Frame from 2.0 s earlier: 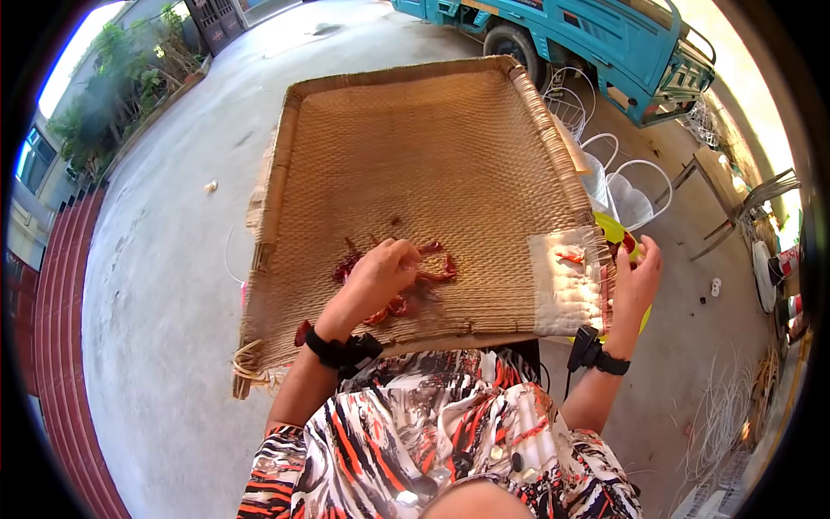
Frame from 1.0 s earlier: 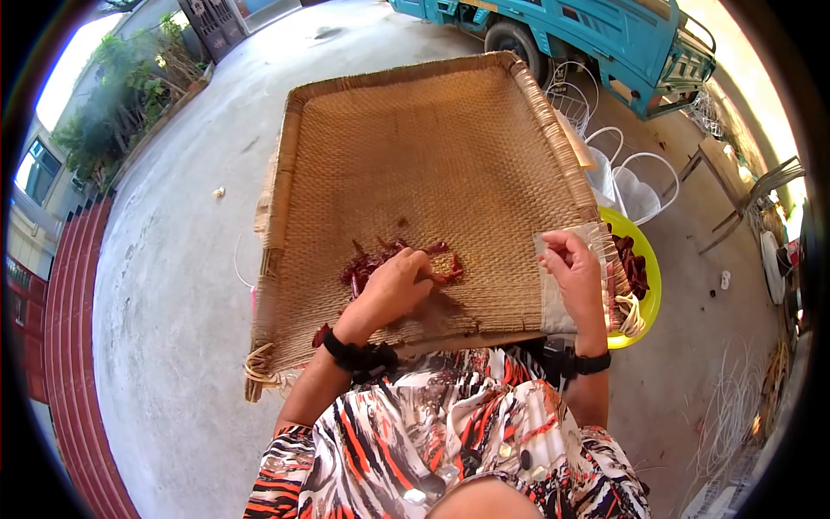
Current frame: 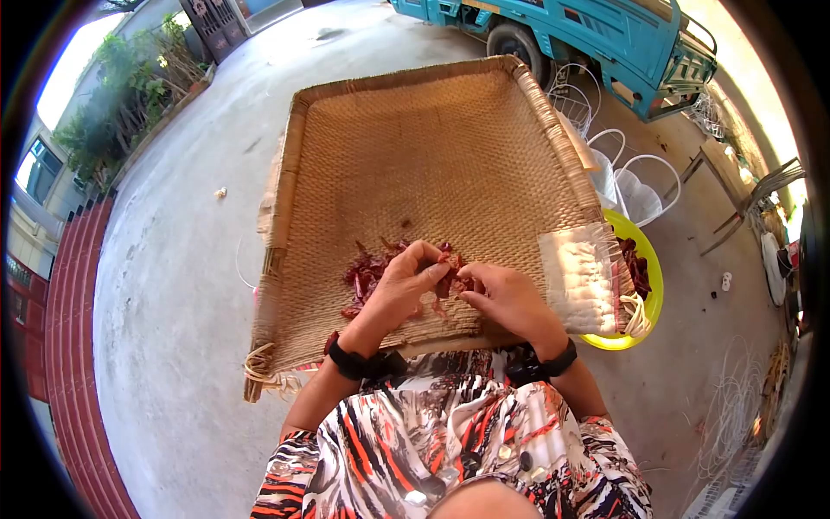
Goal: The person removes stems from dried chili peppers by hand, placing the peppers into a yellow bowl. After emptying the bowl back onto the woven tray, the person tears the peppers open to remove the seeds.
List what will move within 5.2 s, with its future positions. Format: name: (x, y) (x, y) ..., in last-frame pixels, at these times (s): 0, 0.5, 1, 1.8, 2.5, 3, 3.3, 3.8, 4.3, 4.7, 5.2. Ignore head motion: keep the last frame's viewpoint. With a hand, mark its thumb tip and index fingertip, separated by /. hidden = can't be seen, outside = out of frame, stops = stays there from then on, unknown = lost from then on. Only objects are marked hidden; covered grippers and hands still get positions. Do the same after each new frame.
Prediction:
dried red chili pepper: (447, 278) (485, 273) hidden hidden hidden hidden hidden hidden hidden hidden hidden
dried red chili pepper: hidden (429, 250) (420, 250) (499, 236) hidden hidden hidden hidden hidden hidden hidden
thin dried red chili: hidden hidden hidden (422, 252) (442, 266) (538, 235) hidden hidden hidden hidden hidden
dried red chili pepper: hidden hidden hidden hidden hidden hidden (443, 263) (457, 270) (619, 228) hidden hidden
curved dark red chili: (469, 282) (469, 282) (469, 282) (469, 282) (469, 282) (469, 282) (469, 282) (469, 282) (469, 282) (469, 267) (463, 266)
left hand: (444, 263)/(442, 266) (431, 253)/(432, 252) (419, 251)/(420, 250) (423, 255)/(424, 256) (441, 272)/(438, 272) (437, 268)/(444, 266) (431, 257)/(440, 260) (449, 263)/(451, 273) (441, 279)/(445, 261) (440, 277)/(439, 266) (445, 272)/(445, 265)
right hand: (464, 295)/(464, 277) (499, 272)/(500, 268) (558, 239)/(563, 227) (504, 243)/(500, 230) (454, 273)/(452, 253) (553, 227)/(554, 227) (641, 234)/(649, 231) (463, 275)/(466, 269) (629, 234)/(635, 229) (483, 277)/(491, 263) (478, 273)/(481, 261)

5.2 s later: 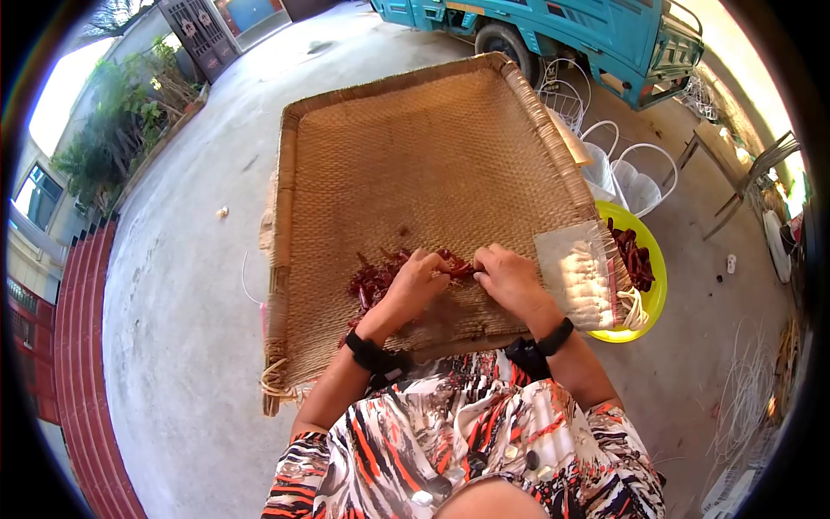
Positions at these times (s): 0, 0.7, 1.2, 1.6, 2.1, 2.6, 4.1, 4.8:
pointed dried red chili: hidden (446, 251) (463, 263) (509, 242) hidden hidden hidden hidden
torn dried red chili: hidden hidden hidden hidden hidden hidden (453, 268) (497, 259)
left hand: (445, 278)/(445, 270) (438, 255)/(440, 256) (454, 258)/(454, 259) (461, 262)/(462, 259) (460, 263)/(459, 256) (463, 265)/(460, 257) (449, 272)/(441, 264) (458, 283)/(456, 273)
right hand: (478, 276)/(480, 264) (490, 272)/(492, 265) (561, 236)/(550, 235) (520, 249)/(512, 248) (549, 242)/(541, 239) (519, 257)/(518, 260) (501, 271)/(493, 261) (521, 256)/(521, 255)

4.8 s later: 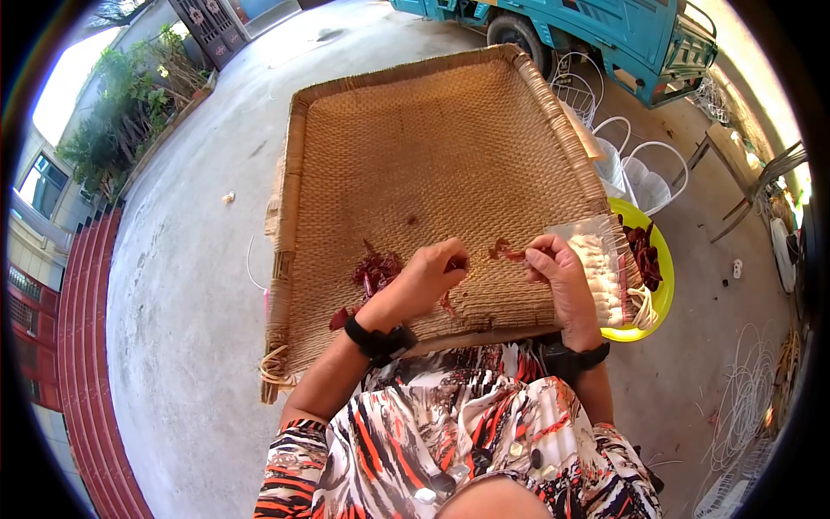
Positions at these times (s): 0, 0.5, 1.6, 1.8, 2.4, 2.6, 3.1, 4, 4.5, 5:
small dried red chili: hidden hidden (451, 245) (460, 252) (588, 230) hidden hidden hidden hidden hidden
small dark chili piece: (411, 219) (411, 219) (411, 219) (411, 219) (415, 217) (416, 216) (463, 249) hidden hidden hidden
bunch of dried red chilies: hidden hidden hidden hidden hidden hidden hidden (388, 265) (393, 260) (440, 261)
left hand: (466, 274)/(464, 264) (461, 262)/(461, 254) (451, 253)/(447, 241) (460, 258)/(455, 250) (430, 238)/(429, 217) (412, 231)/(414, 217) (461, 252)/(459, 238) (375, 258)/(375, 240) (393, 268)/(387, 256) (440, 263)/(433, 257)
right hand: (531, 249)/(531, 248) (646, 230)/(649, 226) (594, 232)/(585, 226) (540, 250)/(535, 244) (595, 233)/(590, 232) (645, 234)/(633, 222) (524, 258)/(520, 253) (631, 230)/(635, 224) (546, 251)/(549, 233) (500, 278)/(499, 260)

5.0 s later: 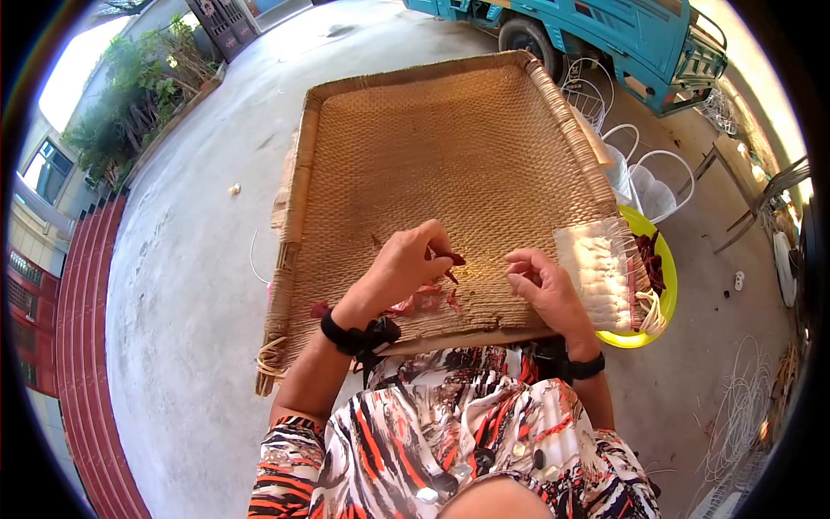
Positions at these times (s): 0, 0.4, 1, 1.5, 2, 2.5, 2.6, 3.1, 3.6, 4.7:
bunch of dried red chilies: (449, 258) (501, 265) (537, 256) (644, 244) hidden hidden hidden hidden hidden hidden
small dried red chili: hidden hidden (405, 252) (404, 250) (456, 253) (512, 277) (531, 265) hidden hidden hidden
dark red dried chili: hidden (372, 268) (372, 268) (372, 268) (372, 268) (372, 268) (372, 268) (384, 265) (469, 275) hidden
dark red dried chili: hidden hidden hidden hidden hidden hidden hidden (414, 273) hidden (505, 282)
left hand: (449, 261)/(442, 254) (500, 264)/(494, 261) (485, 278)/(487, 265) (399, 255)/(400, 244) (453, 257)/(451, 248) (507, 287)/(506, 275) (485, 277)/(484, 265) (377, 271)/(372, 258) (468, 288)/(465, 274) (495, 295)/(501, 278)
right hand: (509, 278)/(508, 259) (497, 280)/(496, 251) (543, 252)/(543, 242) (645, 246)/(661, 230) (607, 239)/(613, 228) (521, 274)/(522, 274) (540, 261)/(541, 262) (635, 235)/(643, 227) (499, 285)/(499, 264) (520, 276)/(520, 268)

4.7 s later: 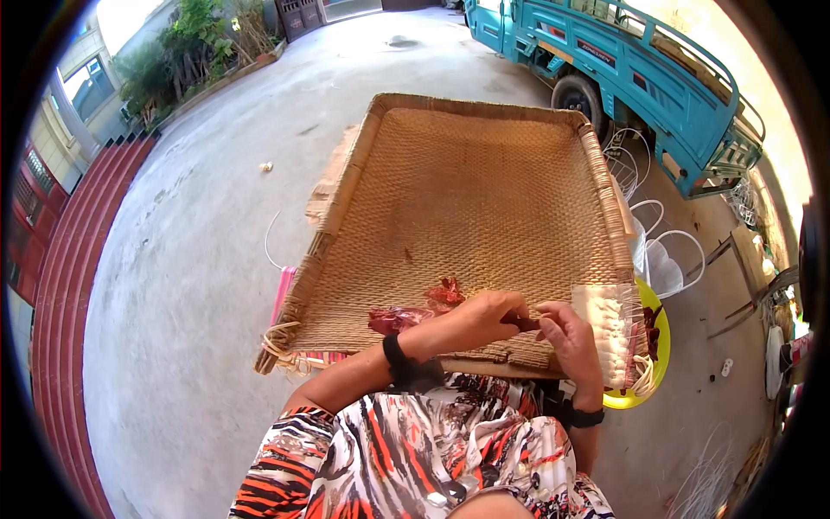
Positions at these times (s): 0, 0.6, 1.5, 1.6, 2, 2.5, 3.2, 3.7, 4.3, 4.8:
dark red dried chili: (521, 322) (653, 311) hidden hidden hidden hidden hidden hidden hidden hidden
thin chili fragment: (409, 254) (410, 253) (529, 316) (538, 312) hidden hidden hidden hidden hidden hidden
orange-red dried chili: (445, 293) (445, 293) (445, 293) (447, 294) (455, 295) (464, 296) (543, 315) (537, 310) (657, 313) hidden
large dried red chili: (399, 318) (399, 318) (399, 318) (399, 318) (399, 318) (399, 318) (399, 318) (399, 318) (422, 318) (514, 319)
left hand: (516, 331)/(523, 317) (404, 257)/(410, 244) (522, 322)/(520, 312) (510, 313)/(511, 302) (438, 293)/(454, 277) (450, 291)/(455, 282) (526, 321)/(526, 317) (518, 319)/(526, 299) (407, 318)/(408, 302) (495, 316)/(494, 310)
right hand: (542, 319)/(541, 311) (658, 310)/(670, 306) (533, 322)/(536, 318) (550, 316)/(554, 311) (649, 310)/(658, 305) (579, 304)/(583, 295) (529, 324)/(533, 307) (536, 315)/(540, 305) (649, 313)/(669, 302) (517, 329)/(517, 309)

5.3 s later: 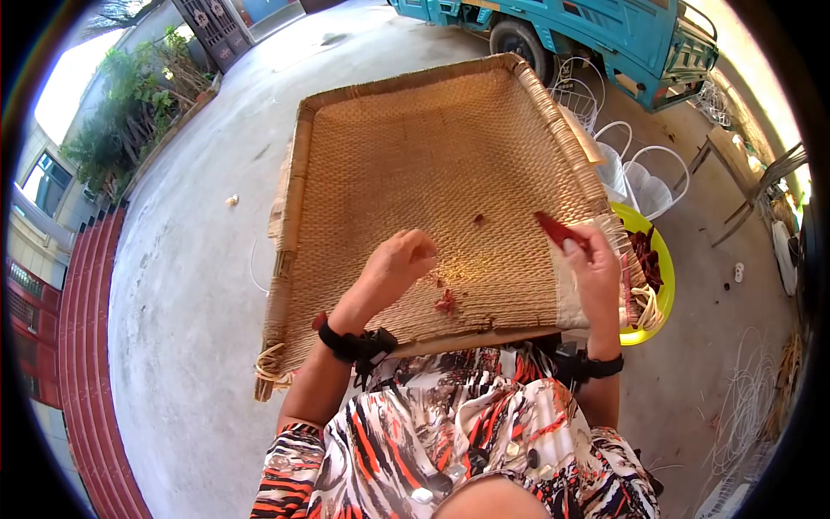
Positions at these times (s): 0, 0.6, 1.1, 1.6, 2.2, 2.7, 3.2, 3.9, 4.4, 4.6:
thin dried red chili: hidden (407, 264) (492, 293) (586, 235) hidden hidden hidden hidden hidden hidden
small dried red chili: hidden hidden hidden (466, 251) (493, 272) (600, 217) hidden hidden hidden hidden
red chili scrap: (446, 302) (446, 302) (446, 302) (446, 302) (446, 302) (446, 302) (446, 302) (481, 289) (571, 244) hidden
left hand: (432, 264)/(428, 252) (402, 271)/(404, 259) (492, 298)/(495, 286) (465, 256)/(461, 251) (488, 281)/(486, 275) (434, 271)/(441, 259) (433, 281)/(431, 277) (479, 296)/(480, 293) (448, 298)/(453, 279) (442, 309)/(445, 297)
right hand: (568, 243)/(568, 232) (589, 241)/(595, 225) (508, 277)/(504, 259) (601, 235)/(605, 230) (507, 278)/(504, 267) (624, 232)/(623, 226) (547, 261)/(545, 247) (496, 285)/(485, 285) (577, 242)/(579, 239) (646, 239)/(652, 232)

